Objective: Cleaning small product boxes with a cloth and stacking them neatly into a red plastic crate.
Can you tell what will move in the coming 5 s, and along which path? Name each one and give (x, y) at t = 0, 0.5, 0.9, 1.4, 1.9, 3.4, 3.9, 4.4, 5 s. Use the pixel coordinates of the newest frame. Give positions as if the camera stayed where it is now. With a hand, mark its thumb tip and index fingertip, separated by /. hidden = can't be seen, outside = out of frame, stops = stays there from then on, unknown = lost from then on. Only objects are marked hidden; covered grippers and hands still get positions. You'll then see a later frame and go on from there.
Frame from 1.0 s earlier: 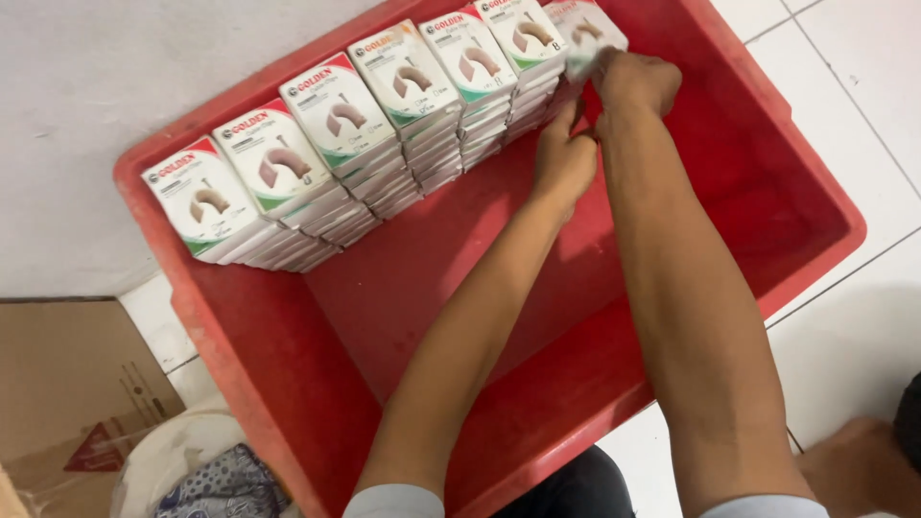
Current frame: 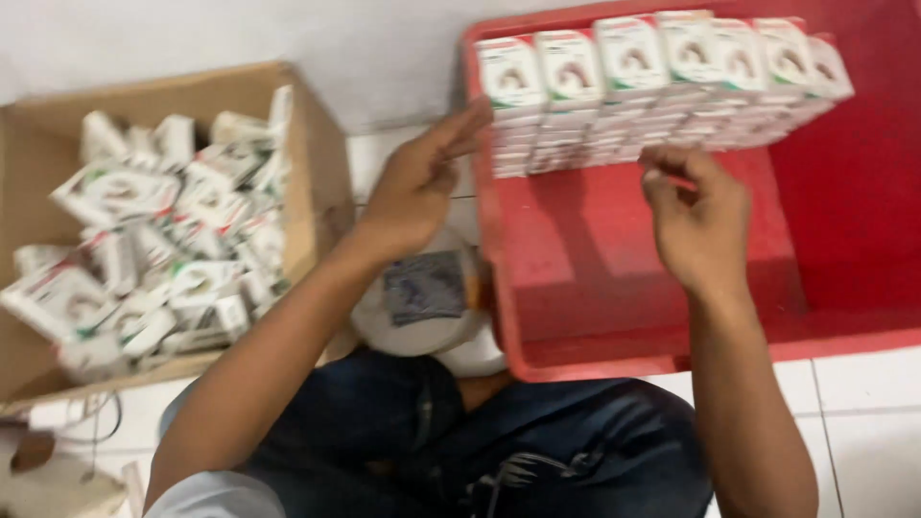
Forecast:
small white Golden cable clip box: hidden hidden (217, 297) (216, 323) (300, 290) (403, 306) (399, 315) (404, 308) (386, 317)
blue patterned cloth: (424, 286) (424, 286) (424, 286) (424, 286) (415, 292) (408, 310) (416, 289) (435, 282) (405, 292)
left hand: (461, 177)/(478, 114) (192, 259)/(174, 235) (209, 314)/(219, 314) (222, 384)/(158, 260) (321, 338)/(270, 247) (377, 342)/(371, 247) (389, 355)/(369, 248) (391, 356)/(374, 251) (387, 355)/(379, 255)
right hand: (654, 178)/(646, 158) (222, 247)/(206, 228) (194, 310)/(215, 288) (236, 273)/(216, 258) (415, 319)/(389, 291) (403, 347)/(375, 306) (429, 317)/(395, 286) (436, 326)/(421, 272) (409, 322)/(378, 296)

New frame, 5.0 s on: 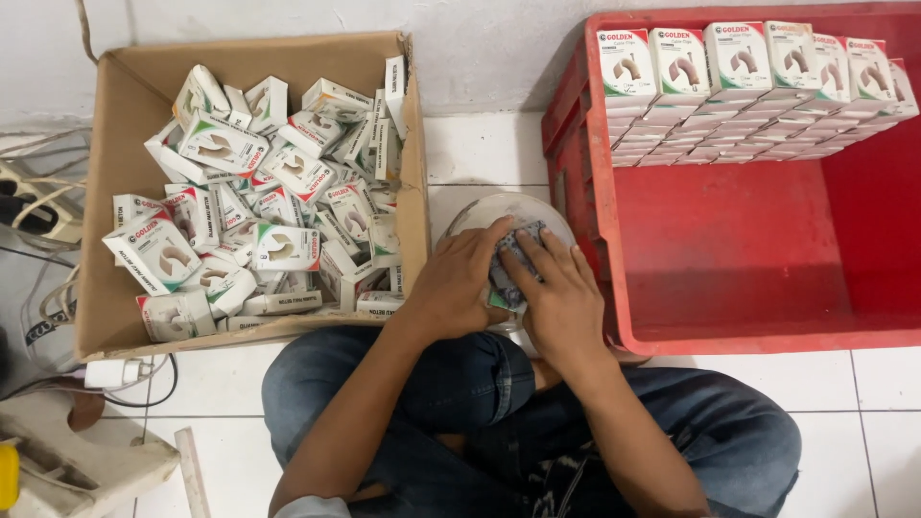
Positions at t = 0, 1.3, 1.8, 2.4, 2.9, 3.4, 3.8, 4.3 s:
small white Golden cable clip box: (508, 279) (504, 269) (512, 276) (527, 270) (507, 258) (504, 262) (504, 268) (538, 298)
blue patterned cloth: (517, 259) (528, 265) (549, 276) (581, 239) (510, 287) (507, 293) (527, 245) (572, 255)
left hand: (504, 316)/(509, 218) (502, 292)/(506, 256) (510, 309)/(520, 269) (508, 264)/(498, 278) (481, 298)/(505, 206) (481, 307)/(496, 206) (489, 318)/(490, 210) (533, 355)/(513, 255)
right hand: (533, 285)/(503, 258) (562, 291)/(533, 252) (583, 305)/(554, 269) (594, 275)/(583, 234) (527, 304)/(496, 287) (523, 306)/(492, 290) (550, 269)/(529, 234) (581, 320)/(580, 286)

